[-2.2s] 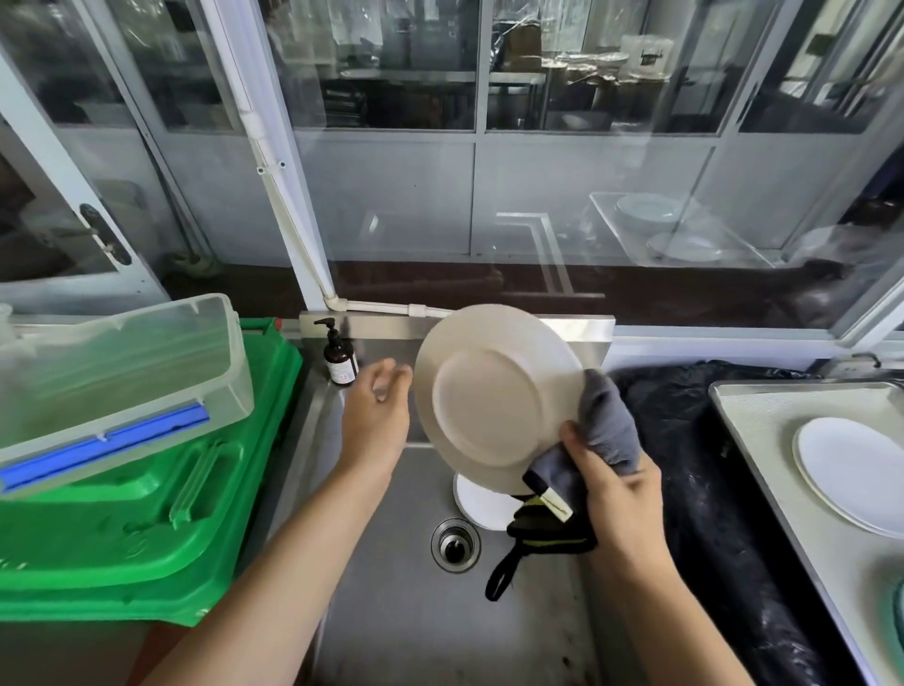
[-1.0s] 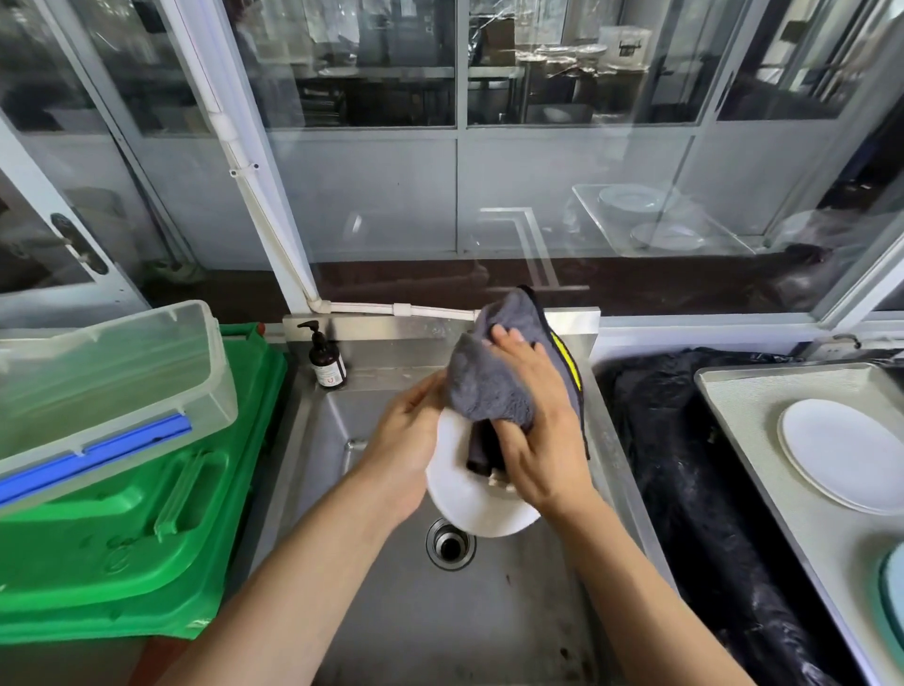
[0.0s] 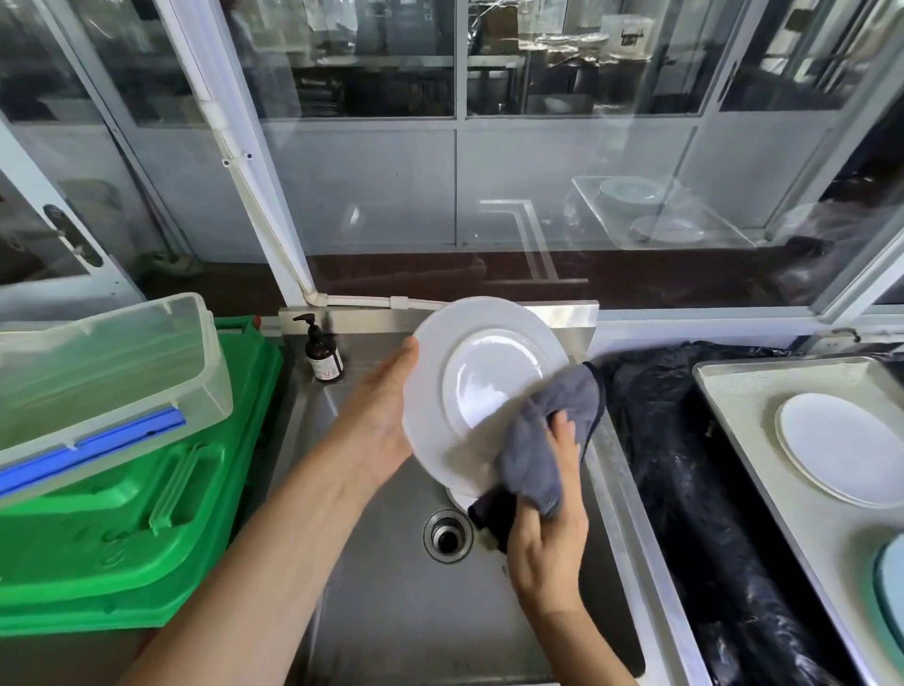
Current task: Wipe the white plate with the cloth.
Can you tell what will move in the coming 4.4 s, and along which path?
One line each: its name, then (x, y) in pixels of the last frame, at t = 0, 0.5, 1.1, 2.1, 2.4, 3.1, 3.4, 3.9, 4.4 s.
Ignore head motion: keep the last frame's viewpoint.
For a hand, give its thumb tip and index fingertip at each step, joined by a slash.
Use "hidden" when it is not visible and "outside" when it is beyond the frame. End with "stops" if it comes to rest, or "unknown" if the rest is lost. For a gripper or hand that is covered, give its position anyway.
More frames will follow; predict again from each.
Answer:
white plate: (490, 396) (491, 387) (492, 396) (489, 421) (488, 437) (481, 375) (468, 377) (481, 412) (492, 462)
gray cloth with yellow trim: (544, 446) (486, 394) (487, 427) (484, 441) (502, 381) (479, 456) (485, 458) (550, 388) (550, 429)
left hand: (419, 341)/(441, 346) (425, 334)/(440, 346) (447, 349)/(462, 358) (433, 368)/(447, 377) (435, 373)/(458, 373) (412, 336)/(425, 347) (392, 340)/(421, 350) (419, 359)/(446, 360) (445, 399)/(450, 402)
right hand: (531, 475)/(551, 415) (456, 452)/(457, 381) (461, 458)/(465, 392) (454, 486)/(448, 417) (470, 392)/(458, 337) (438, 487)/(455, 421) (460, 501)/(469, 438) (549, 394)/(559, 342) (552, 423)/(544, 391)

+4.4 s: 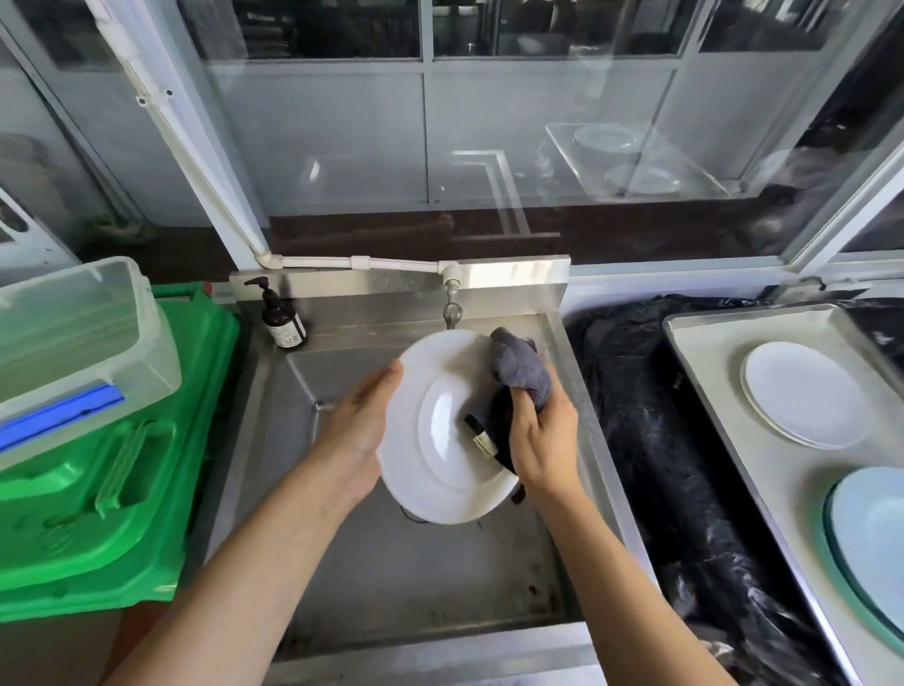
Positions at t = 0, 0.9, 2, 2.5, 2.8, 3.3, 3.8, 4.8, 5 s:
white plate: (455, 426) (513, 443) (479, 495) (564, 491) (662, 468) (806, 437) (845, 404) (818, 389) (818, 389)
gray cloth with yellow trim: (517, 389) (613, 551) stops
left hand: (402, 362)/(409, 365) (493, 406)/(505, 433) (404, 454)/(407, 429) (489, 439)/(501, 427) (576, 419)/(591, 408) (729, 395)/(748, 388) (771, 370)/(781, 367) (774, 377)/(789, 365) (789, 373)/(810, 368)
right hand: (517, 383)/(508, 349) (577, 463)/(566, 465) (575, 504)/(552, 494) (664, 497)/(657, 485) (759, 481)/(748, 459) outside/(876, 453) outside (874, 397)/(869, 383) (868, 392)/(860, 375)

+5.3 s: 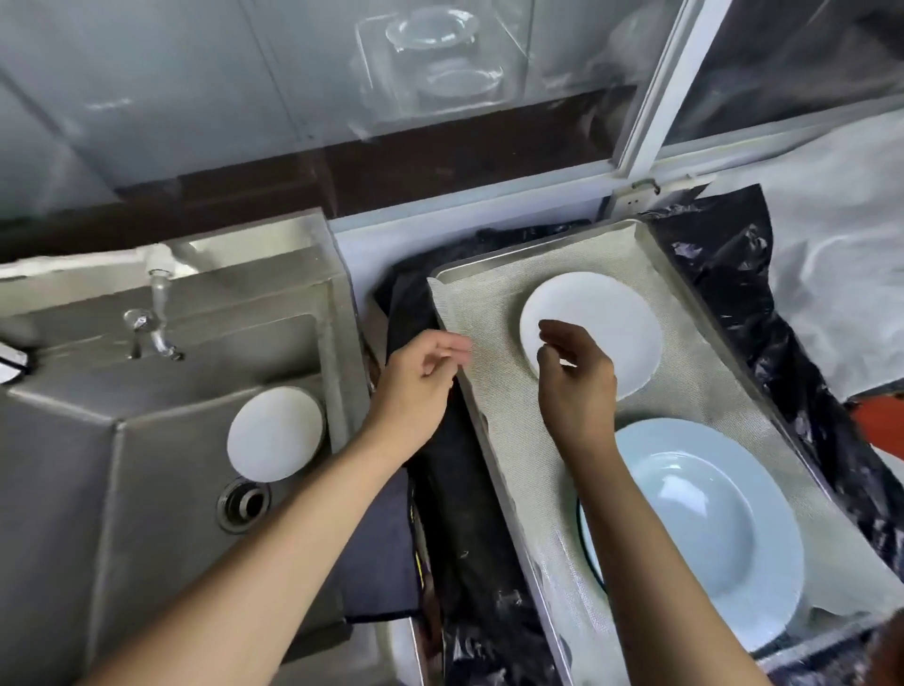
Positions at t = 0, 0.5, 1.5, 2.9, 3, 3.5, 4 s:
white plate: (275, 433) (275, 433) (275, 433) (278, 442) (275, 441) (225, 475) (183, 545)
left hand: (441, 362)/(467, 351) (227, 423)/(244, 408) (112, 512)/(127, 490) (222, 463)/(223, 450) (215, 462)/(220, 449) (149, 508)/(151, 491) (101, 573)/(94, 561)
right hand: (548, 354)/(536, 328) (352, 391)/(337, 369) (223, 492)/(210, 478) (319, 448)/(319, 434) (317, 445)/(318, 432) (272, 474)/(274, 457) (217, 529)/(218, 533)

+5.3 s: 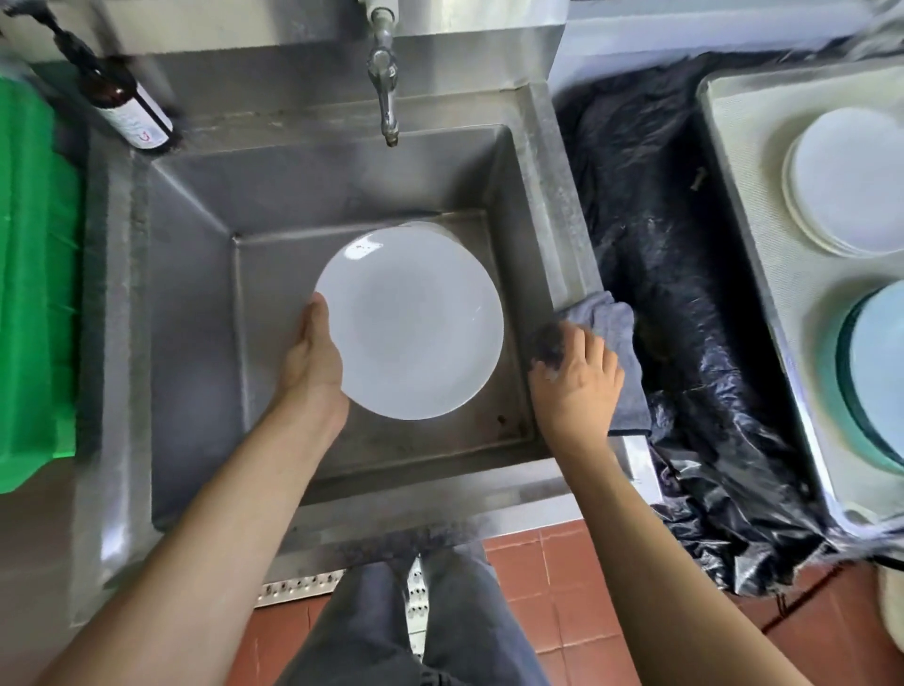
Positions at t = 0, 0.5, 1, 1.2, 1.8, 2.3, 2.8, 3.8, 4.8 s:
white plate: (410, 321) (431, 349) (443, 317) (448, 311) (374, 279) (322, 267) (322, 219) (315, 227) (286, 259)
gray cloth with yellow trim: (600, 361) (594, 356) (505, 232) (458, 253) (416, 207) (396, 199) (376, 249) (382, 172) (380, 191)
left hand: (319, 294)/(337, 299) (337, 303)/(351, 300) (330, 260)/(336, 251) (331, 239)/(357, 248) (232, 192)/(279, 191) (161, 152)/(208, 147) (120, 108)/(176, 128) (122, 72)/(165, 93) (59, 77)/(88, 85)
right hand: (545, 366)/(566, 329) (579, 380)/(592, 331) (544, 282)/(576, 189) (442, 303)/(452, 205) (332, 255)/(306, 151) (213, 295)/(253, 148) (238, 347)/(189, 231) (208, 240)/(185, 112) (199, 226)/(179, 108)

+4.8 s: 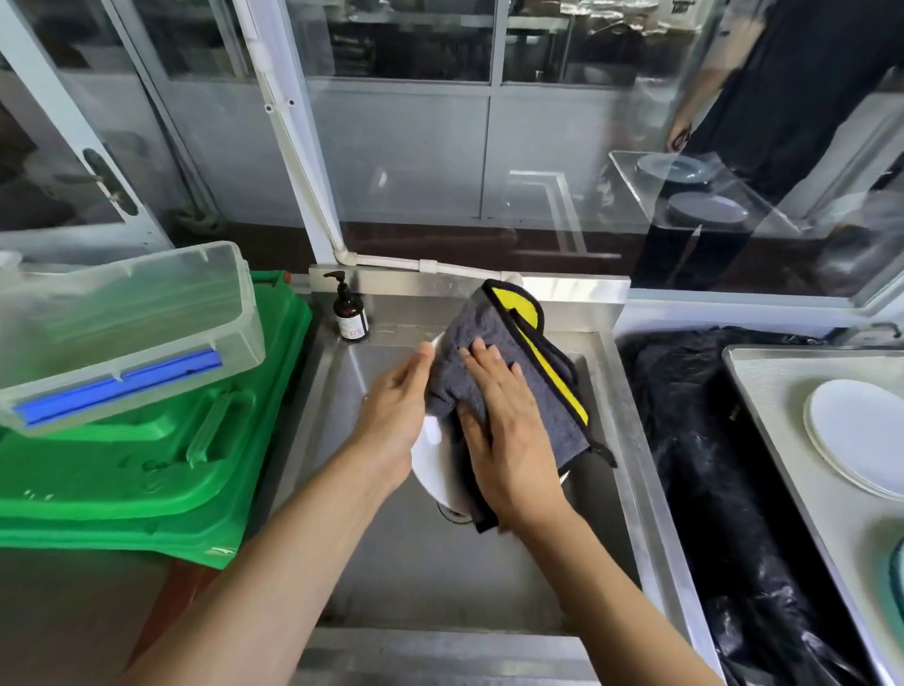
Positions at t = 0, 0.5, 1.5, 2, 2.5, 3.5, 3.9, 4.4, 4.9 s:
white plate: (492, 421) (494, 392) (487, 370) (480, 369) (497, 379) (509, 405) (495, 383) (489, 380) (498, 351)
gray cloth with yellow trim: (508, 389) (500, 423) (490, 418) (541, 425) (586, 437) (533, 366) (490, 383) (555, 408) (591, 365)
left hand: (429, 341)/(451, 349) (434, 330)/(447, 345) (405, 305)/(412, 314) (403, 322)/(420, 333) (416, 336)/(435, 336) (469, 345)/(479, 338) (442, 329)/(460, 345) (426, 318)/(440, 322) (425, 299)/(438, 302)
right hand: (462, 401)/(465, 354) (463, 445)/(464, 395) (456, 455)/(455, 412) (536, 393)/(539, 377) (590, 383)/(575, 386) (494, 358)/(503, 309) (443, 432)/(442, 378) (537, 444)/(556, 390) (615, 328)/(588, 343)

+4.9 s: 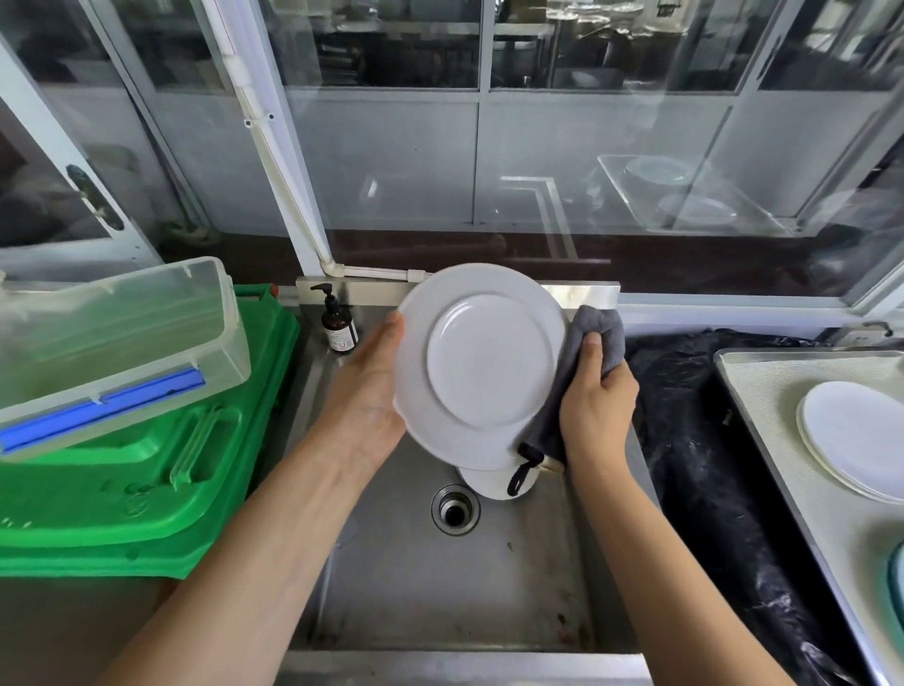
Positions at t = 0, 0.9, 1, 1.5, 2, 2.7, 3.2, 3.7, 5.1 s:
white plate: (482, 366) (484, 377) (483, 382) (480, 388) (494, 405) (472, 384) (472, 374) (493, 407) (595, 403)
gray cloth with yellow trim: (576, 379) (534, 334) (506, 328) (491, 366) (503, 371) (473, 390) (548, 404) (575, 371) (680, 528)
left hand: (404, 317)/(420, 318) (423, 314)/(438, 314) (422, 318)/(437, 318) (429, 334)/(447, 335) (436, 348)/(450, 345) (403, 331)/(420, 335) (399, 323)/(415, 324) (446, 340)/(444, 334) (578, 412)/(581, 409)
right hand: (600, 340)/(573, 356) (504, 337)/(520, 289) (463, 366)/(472, 307) (452, 384)/(471, 327) (484, 338)/(481, 306) (424, 436)/(426, 383) (555, 395)/(567, 363) (583, 326)/(568, 354) (626, 402)/(603, 426)

